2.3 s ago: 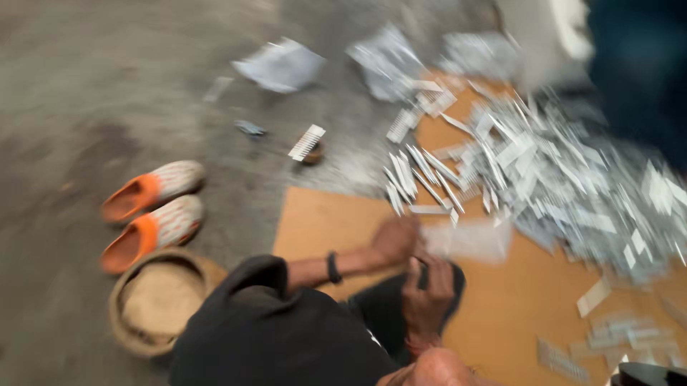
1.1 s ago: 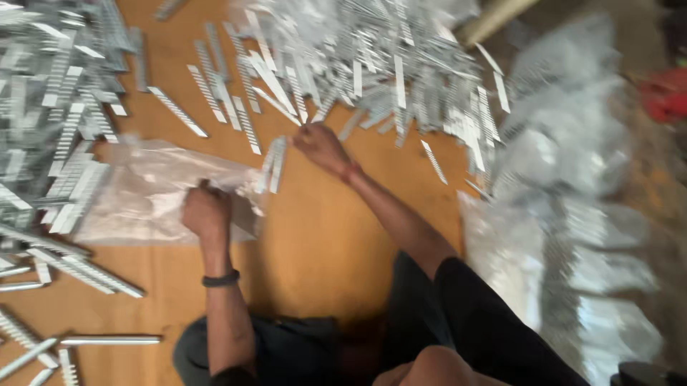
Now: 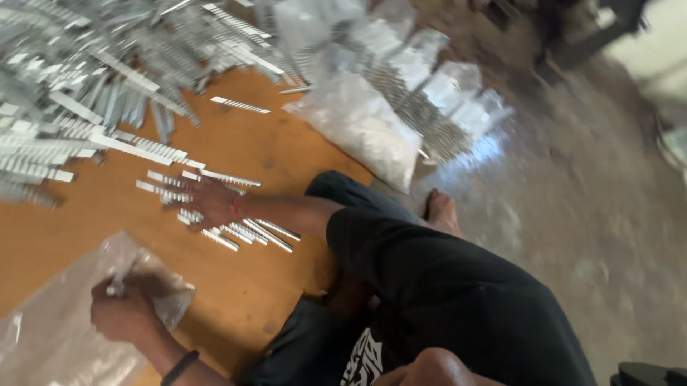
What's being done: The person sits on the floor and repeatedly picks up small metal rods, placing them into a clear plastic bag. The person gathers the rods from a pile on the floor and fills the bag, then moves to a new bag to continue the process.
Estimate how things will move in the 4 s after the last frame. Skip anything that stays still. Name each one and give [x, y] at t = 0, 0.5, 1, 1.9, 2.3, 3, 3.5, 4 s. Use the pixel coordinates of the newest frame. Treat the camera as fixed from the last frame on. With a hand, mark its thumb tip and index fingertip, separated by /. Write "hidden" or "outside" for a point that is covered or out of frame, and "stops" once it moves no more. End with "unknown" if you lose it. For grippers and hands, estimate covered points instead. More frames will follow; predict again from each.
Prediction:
clear plastic bag: [81, 316] [60, 351] [102, 323] [105, 331] [104, 332] [74, 338] [80, 314] [73, 322]
bunch of silver metal rods: [228, 214] [263, 212] [256, 205] [245, 194] [243, 194] [257, 184] [254, 187] [239, 212]
left hand: [126, 276]/[110, 278] [136, 273]/[109, 276] [164, 269]/[146, 267] [158, 281]/[144, 278] [155, 278]/[141, 280] [91, 290]/[90, 295] [81, 279]/[82, 285] [69, 282]/[73, 289]
right hand: [179, 235]/[147, 209] [255, 199]/[258, 193] [269, 218]/[270, 206] [238, 212]/[254, 210] [239, 206]/[252, 196] [237, 202]/[252, 201] [240, 194]/[254, 195] [247, 222]/[255, 219]

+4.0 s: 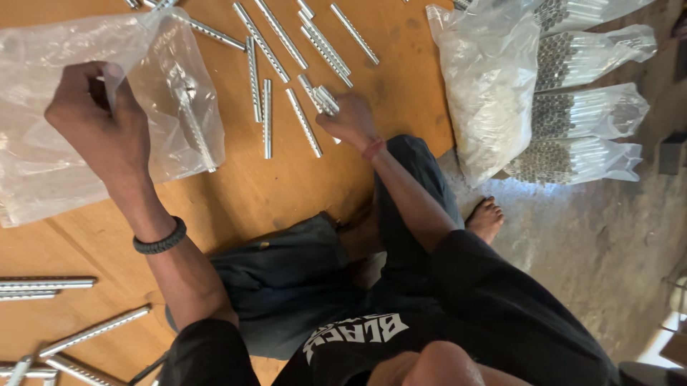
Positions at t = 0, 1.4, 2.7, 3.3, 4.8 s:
clear plastic bag: [102, 116] [119, 132] [87, 136] [85, 135] [101, 127]
bunch of silver metal rods: [324, 104] [205, 149] [36, 118] stops
bunch of silver metal rods: hidden hidden [271, 66] [266, 76] [299, 116]
left hand: [114, 66]/[116, 77] [178, 92]/[172, 76] [95, 76]/[103, 81] [100, 75]/[104, 97] [115, 79]/[117, 102]
right hand: [317, 115]/[325, 117] [167, 109]/[157, 115] [254, 64]/[264, 67] [255, 76]/[262, 60] [278, 117]/[285, 124]

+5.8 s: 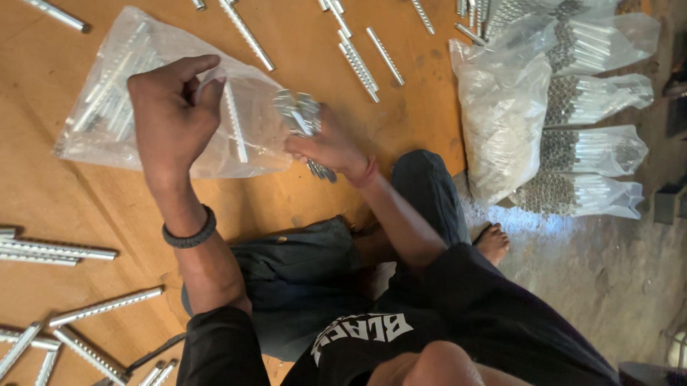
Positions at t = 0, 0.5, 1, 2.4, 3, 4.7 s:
clear plastic bag: [166, 103] [178, 91] [171, 96] [141, 96] [158, 93] [156, 107]
bunch of silver metal rods: hidden [369, 63] [349, 66] [308, 54] [323, 105] [252, 146]
left hand: [218, 79]/[214, 60] [223, 83]/[226, 65] [166, 60]/[169, 30] [161, 59]/[166, 30] [170, 63]/[180, 35] [211, 113]/[224, 75]
right hand: [286, 143]/[292, 137] [175, 105]/[173, 112] [357, 81]/[360, 57] [282, 77]/[292, 67] [291, 105]/[299, 104] [233, 151]/[229, 151]

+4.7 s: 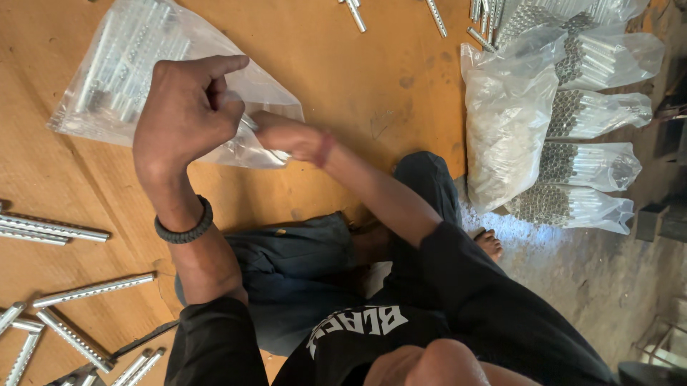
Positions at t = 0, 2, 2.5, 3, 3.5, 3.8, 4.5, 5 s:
clear plastic bag: [166, 86] [158, 73] [181, 74] [183, 71] [170, 85] [163, 89] [179, 75] [180, 58]
bunch of silver metal rods: hidden outside [348, 81] [343, 88] [340, 118] [319, 126] hidden hidden
left hand: [224, 97]/[240, 58] [223, 81]/[235, 46] [228, 84]/[242, 49] [228, 83]/[241, 52] [228, 100]/[240, 59] [236, 123]/[241, 71] [250, 116]/[257, 61] [256, 96]/[261, 45]
right hand: [238, 138]/[233, 138] [213, 3]/outside [324, 82]/[330, 77] [318, 89]/[325, 90] [322, 129]/[327, 126] [313, 147]/[310, 135] [297, 151]/[291, 156] outside

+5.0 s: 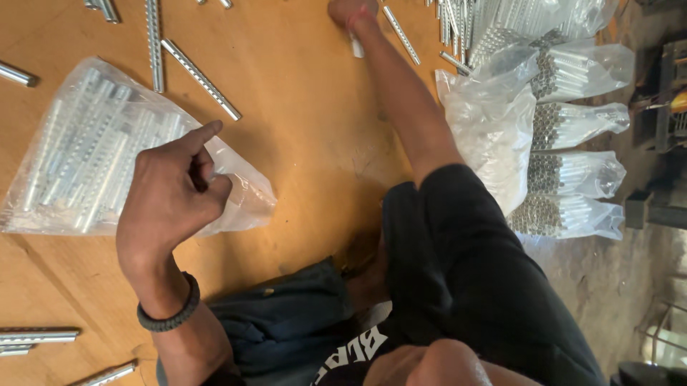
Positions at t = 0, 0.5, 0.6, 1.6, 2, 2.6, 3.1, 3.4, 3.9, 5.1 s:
clear plastic bag: [123, 159] [162, 181] [160, 181] [165, 171] [140, 180] [125, 190] [108, 191] [94, 177] [97, 182] [169, 168]
bunch of silver metal rods: [355, 39] [386, 130] [383, 131] [336, 138] [318, 167] hidden hidden hidden hidden hidden
bunch of silver metal rods: hidden hidden hidden hidden hidden hidden hidden hidden [251, 69] [339, 144]
left hand: [217, 182]/[217, 125] [231, 189]/[230, 138] [230, 187]/[229, 137] [222, 184]/[225, 138] [222, 184]/[223, 136] [247, 208]/[250, 153] [215, 197]/[220, 150] [208, 192]/[217, 145] [217, 191]/[224, 146] [233, 187]/[239, 144]
right hand: [334, 11]/[343, 8] [366, 117]/[379, 110] [361, 114]/[374, 116] [309, 139]/[319, 143] [304, 184]/[317, 172] [180, 180]/[172, 190] [252, 165]/[256, 175] [180, 15]/[184, 11] [252, 47]/[243, 17] [321, 147]/[322, 137]

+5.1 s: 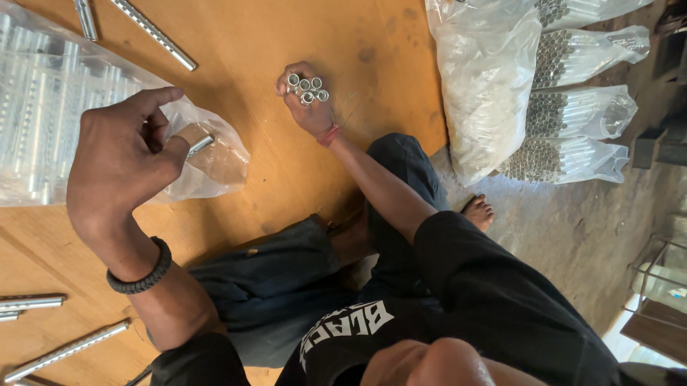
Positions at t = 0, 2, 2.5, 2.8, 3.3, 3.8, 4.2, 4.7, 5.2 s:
clear plastic bag: [91, 123] [1, 169] outside [1, 121] [75, 138] [92, 122] [104, 125] stops
bunch of silver metal rods: hidden hidden hidden hidden [331, 63] [324, 47] [329, 48] [339, 54] [338, 57]
left hand: [174, 142]/[174, 92] [144, 160]/[142, 105] [120, 154]/[132, 99] [147, 149]/[155, 97] [177, 152]/[183, 109] [179, 145]/[182, 102] [181, 143]/[187, 104] stops
right hand: [288, 93]/[286, 80] [214, 106]/[228, 124] unknown

